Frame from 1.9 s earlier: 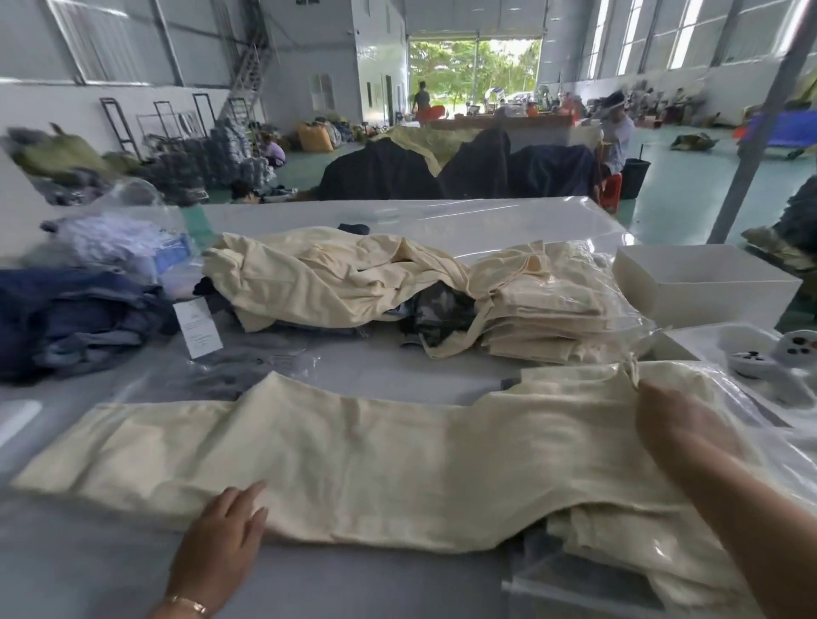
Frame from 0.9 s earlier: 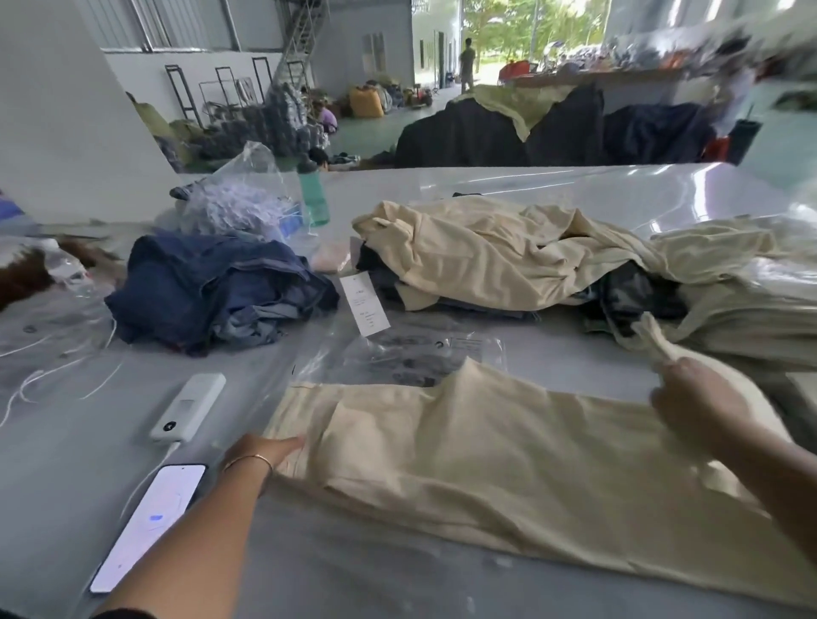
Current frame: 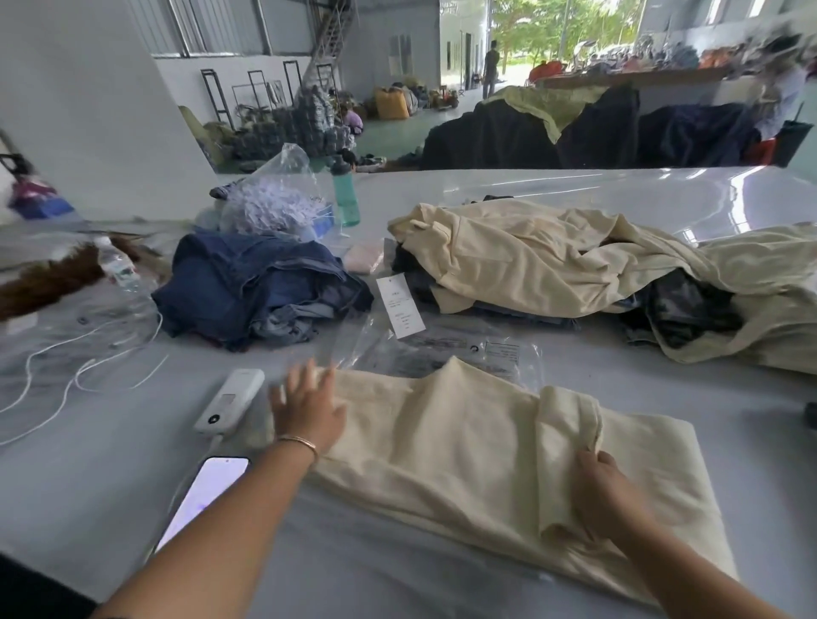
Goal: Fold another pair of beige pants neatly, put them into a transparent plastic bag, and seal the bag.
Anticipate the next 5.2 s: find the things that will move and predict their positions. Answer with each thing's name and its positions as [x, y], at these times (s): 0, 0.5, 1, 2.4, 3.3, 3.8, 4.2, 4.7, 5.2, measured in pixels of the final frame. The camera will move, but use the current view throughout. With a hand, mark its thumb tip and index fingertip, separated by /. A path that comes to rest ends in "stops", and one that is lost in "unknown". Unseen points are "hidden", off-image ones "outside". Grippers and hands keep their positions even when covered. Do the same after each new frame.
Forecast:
beige pants: [498, 466] [495, 464] [533, 464] [707, 515] [729, 525] outside [816, 520] [773, 511] [618, 479]
left hand: [343, 398]/[330, 362] [484, 547]/[471, 493] [562, 501]/[529, 461] [615, 506]/[571, 476] outside outside outside outside [605, 342]/[626, 354]
right hand: [583, 463]/[587, 483] [595, 474]/[590, 437] outside outside outside outside outside outside [766, 442]/[759, 435]

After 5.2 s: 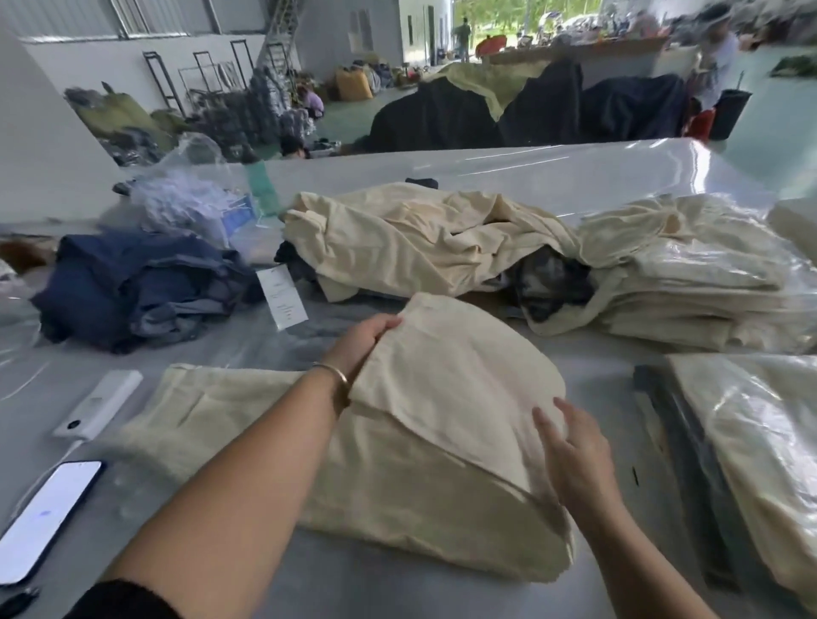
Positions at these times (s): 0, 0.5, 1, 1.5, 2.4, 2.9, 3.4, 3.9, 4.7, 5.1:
beige pants: [408, 453] [359, 452] [383, 465] [397, 465] [389, 456] [375, 434] [366, 462] [473, 469] [502, 455] [498, 492]
left hand: [404, 325]/[423, 335] [347, 406]/[341, 412] [364, 459]/[368, 455] [404, 385]/[393, 353] [259, 439]/[272, 430] [191, 434]/[147, 455] [247, 357]/[241, 359] [436, 457]/[435, 447] [410, 466]/[404, 449] [403, 490]/[375, 496]
right hand: [537, 408]/[548, 401] [527, 460]/[533, 475] [591, 454]/[625, 458] [474, 495]/[489, 448] [417, 469]/[434, 431] [327, 480]/[332, 459] [360, 403]/[361, 410] [558, 492]/[552, 457] [599, 474]/[608, 475] [499, 437]/[520, 370]

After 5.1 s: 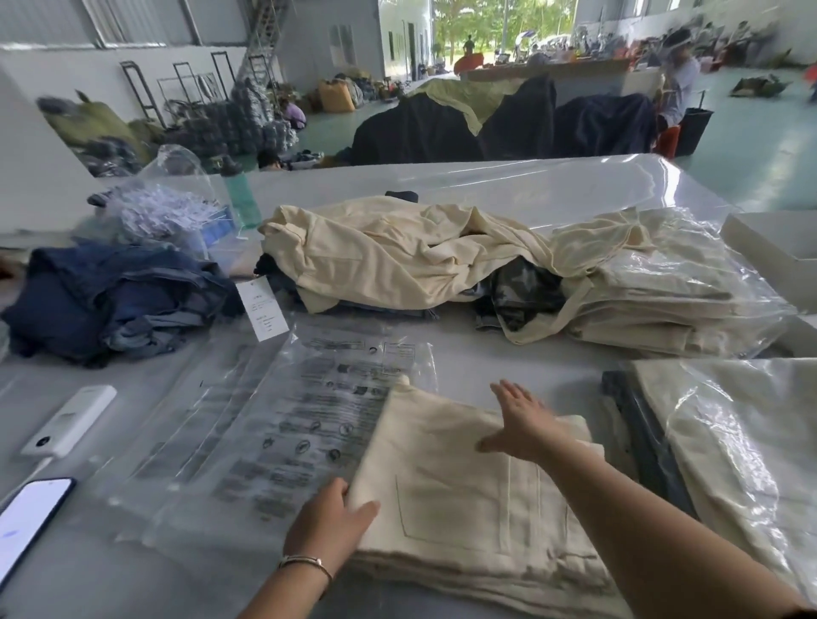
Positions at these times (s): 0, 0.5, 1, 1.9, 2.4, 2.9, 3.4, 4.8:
beige pants: [472, 498] [481, 506] [464, 522] [513, 471] [501, 473] [510, 471] [509, 475] [544, 500]
left hand: [380, 498]/[352, 505] [382, 510]/[368, 520] [296, 543]/[300, 521] [311, 487]/[302, 493] [342, 463]/[337, 473] [311, 444]/[300, 466] [293, 472]/[293, 479] [382, 471]/[369, 491]
right hand: [474, 443]/[494, 378] [468, 449]/[467, 429] [433, 564]/[455, 491] [469, 445]/[507, 455] [438, 490]/[500, 435] [480, 464]/[506, 446] [487, 469]/[507, 446] [523, 483]/[556, 488]

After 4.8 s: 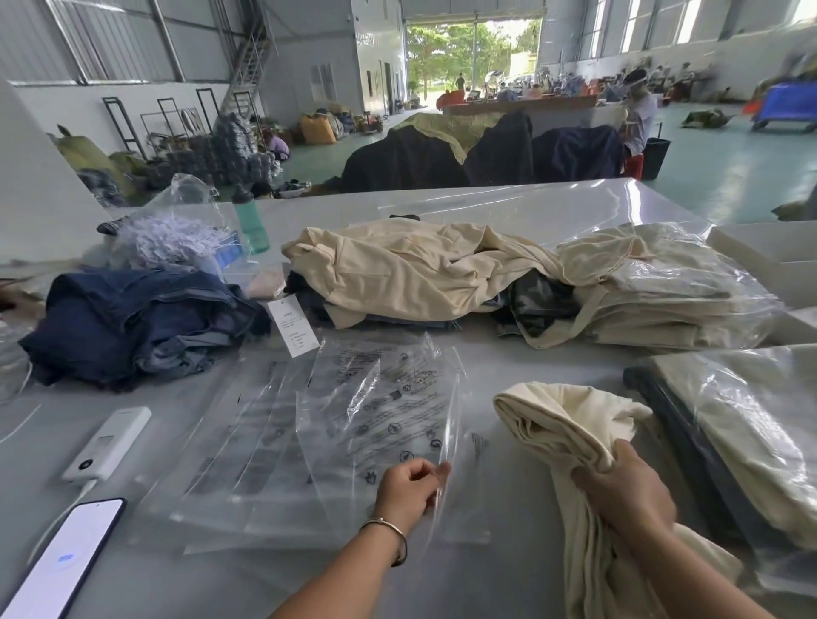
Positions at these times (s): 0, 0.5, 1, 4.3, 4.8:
beige pants: [600, 479] [538, 406] [518, 487] hidden hidden
transparent plastic bag: [383, 428] [396, 426] [384, 400] hidden [538, 440]
left hand: [449, 463]/[440, 482] [509, 521]/[505, 520] [428, 405]/[437, 409] unknown
right hand: [578, 466]/[609, 468] [527, 408]/[543, 380] [508, 498]/[514, 463] unknown

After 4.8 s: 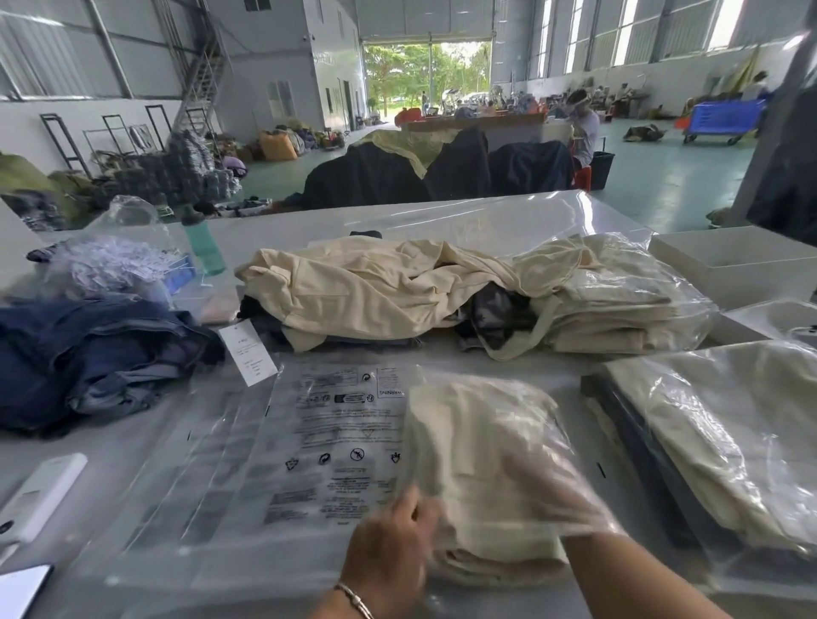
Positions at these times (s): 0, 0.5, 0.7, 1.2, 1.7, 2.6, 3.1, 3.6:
beige pants: hidden [486, 477] [487, 483] [482, 485] [477, 491] [477, 491] [477, 491] [468, 496]
transparent plastic bag: [498, 459] [495, 483] [492, 489] [483, 500] [481, 502] [467, 512] [464, 513] [458, 512]
left hand: [420, 564]/[436, 515] [380, 555]/[394, 510] [362, 573]/[383, 518] [396, 616]/[388, 526] [349, 591]/[348, 601] outside [320, 590]/[318, 600] [332, 542]/[320, 540]

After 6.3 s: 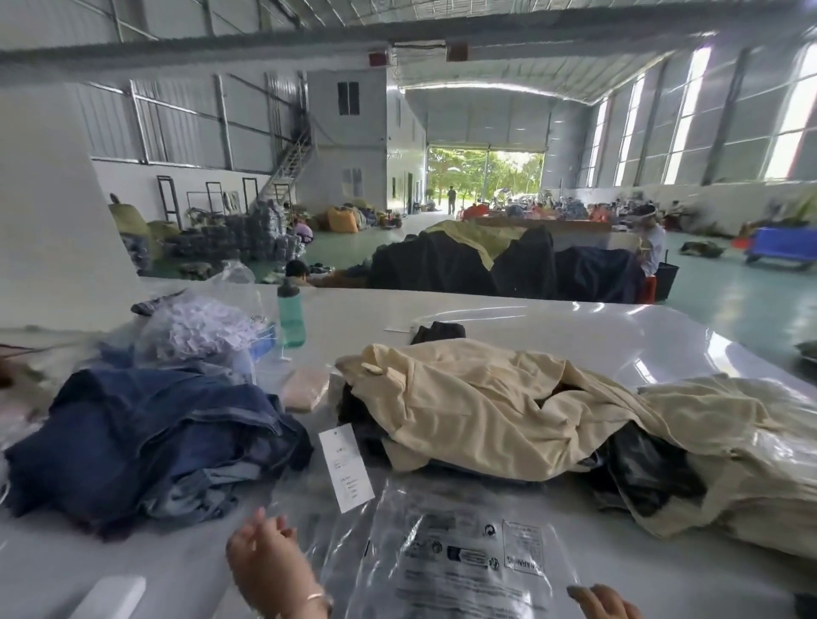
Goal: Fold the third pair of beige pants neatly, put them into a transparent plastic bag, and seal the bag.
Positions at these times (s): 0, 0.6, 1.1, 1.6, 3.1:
beige pants: [485, 408] hidden hidden hidden outside

